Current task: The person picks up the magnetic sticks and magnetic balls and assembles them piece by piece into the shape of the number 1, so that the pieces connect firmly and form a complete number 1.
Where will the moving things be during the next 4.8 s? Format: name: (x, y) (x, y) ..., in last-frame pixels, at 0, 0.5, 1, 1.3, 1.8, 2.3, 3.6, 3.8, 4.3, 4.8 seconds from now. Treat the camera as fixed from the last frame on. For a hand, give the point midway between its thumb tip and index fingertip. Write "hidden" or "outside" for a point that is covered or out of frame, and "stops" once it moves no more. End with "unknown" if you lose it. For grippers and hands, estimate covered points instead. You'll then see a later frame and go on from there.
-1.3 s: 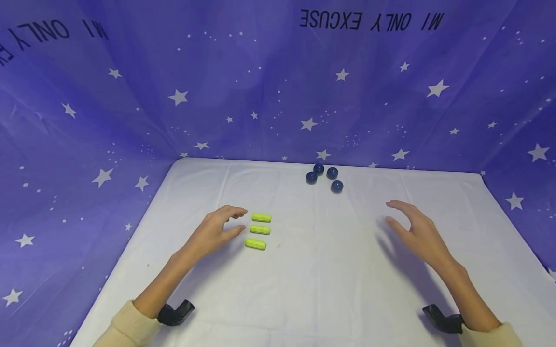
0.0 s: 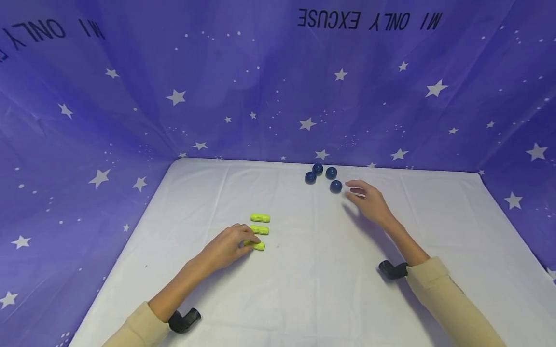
yellow-green magnetic stick: (255, 246) (255, 245) (255, 246) (254, 246) (265, 240) (286, 234) (327, 222) (329, 219) (333, 215) (336, 210)
dark blue magnetic ball: (335, 186) (335, 186) (335, 186) (337, 187) (341, 186) (347, 185) (352, 187) (350, 187) (347, 188) (345, 189)
left hand: (255, 247) (255, 247) (254, 247) (255, 249) (266, 242) (286, 237) (328, 221) (329, 217) (333, 214) (337, 209)
right hand: (347, 189) (338, 183) (336, 184) (337, 184) (343, 184) (348, 183) (353, 185) (352, 185) (348, 186) (346, 189)

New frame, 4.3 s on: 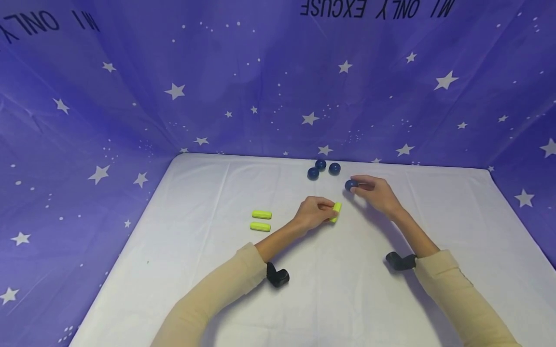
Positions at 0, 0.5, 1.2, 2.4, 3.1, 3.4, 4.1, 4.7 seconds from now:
yellow-green magnetic stick: (335, 213) (339, 208) (343, 203) (356, 201) stops
left hand: (336, 211) (340, 207) (344, 201) (334, 189) (313, 176) stops

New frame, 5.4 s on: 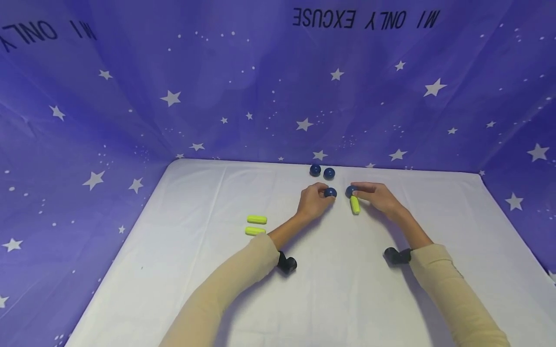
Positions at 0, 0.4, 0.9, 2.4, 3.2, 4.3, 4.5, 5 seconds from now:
dark blue magnetic ball: (330, 193) (344, 203) (356, 215) stops
left hand: (330, 193) (344, 204) (355, 217) (358, 218) (358, 218) (356, 217) (351, 215) (322, 213)

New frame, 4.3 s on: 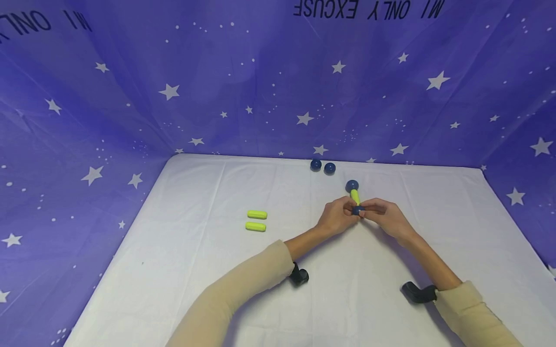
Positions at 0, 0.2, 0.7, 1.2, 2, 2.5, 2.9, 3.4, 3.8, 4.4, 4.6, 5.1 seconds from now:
yellow-green magnetic stick: (255, 227) (255, 227) (255, 227) (255, 227) (256, 228) (257, 231) (274, 230) (300, 229) (321, 230) (347, 231) (352, 232) (358, 232)
left hand: (357, 212) (352, 210) (323, 209) (266, 220) (253, 230) (254, 234) (274, 233) (300, 232) (321, 230) (346, 232) (352, 233) (360, 233)

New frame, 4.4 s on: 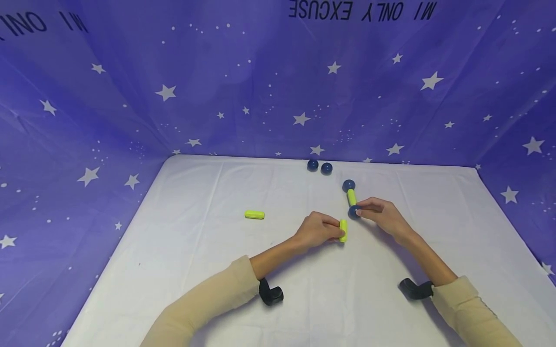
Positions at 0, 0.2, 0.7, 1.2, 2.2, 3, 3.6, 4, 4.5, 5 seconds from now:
yellow-green magnetic stick: (343, 230) (349, 232) (355, 231) (358, 230) stops
left hand: (343, 232) (349, 233) (356, 232) stops

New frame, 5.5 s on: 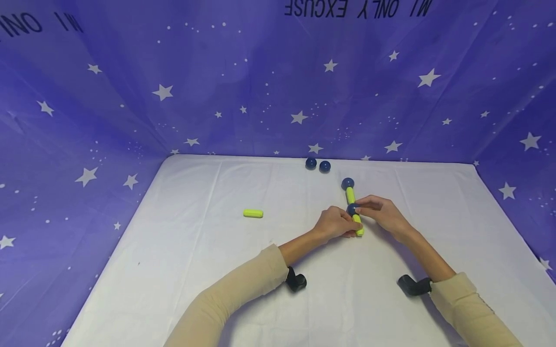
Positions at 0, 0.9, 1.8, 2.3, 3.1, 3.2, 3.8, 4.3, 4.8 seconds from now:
dark blue magnetic ball: (310, 164) (310, 164) (310, 164) (311, 163) (314, 164) (313, 163) (313, 164) (315, 168) (323, 182)
left hand: (359, 228) (335, 201) (319, 170) (314, 166) (313, 161) (314, 161) (312, 163) (315, 166) (323, 181)

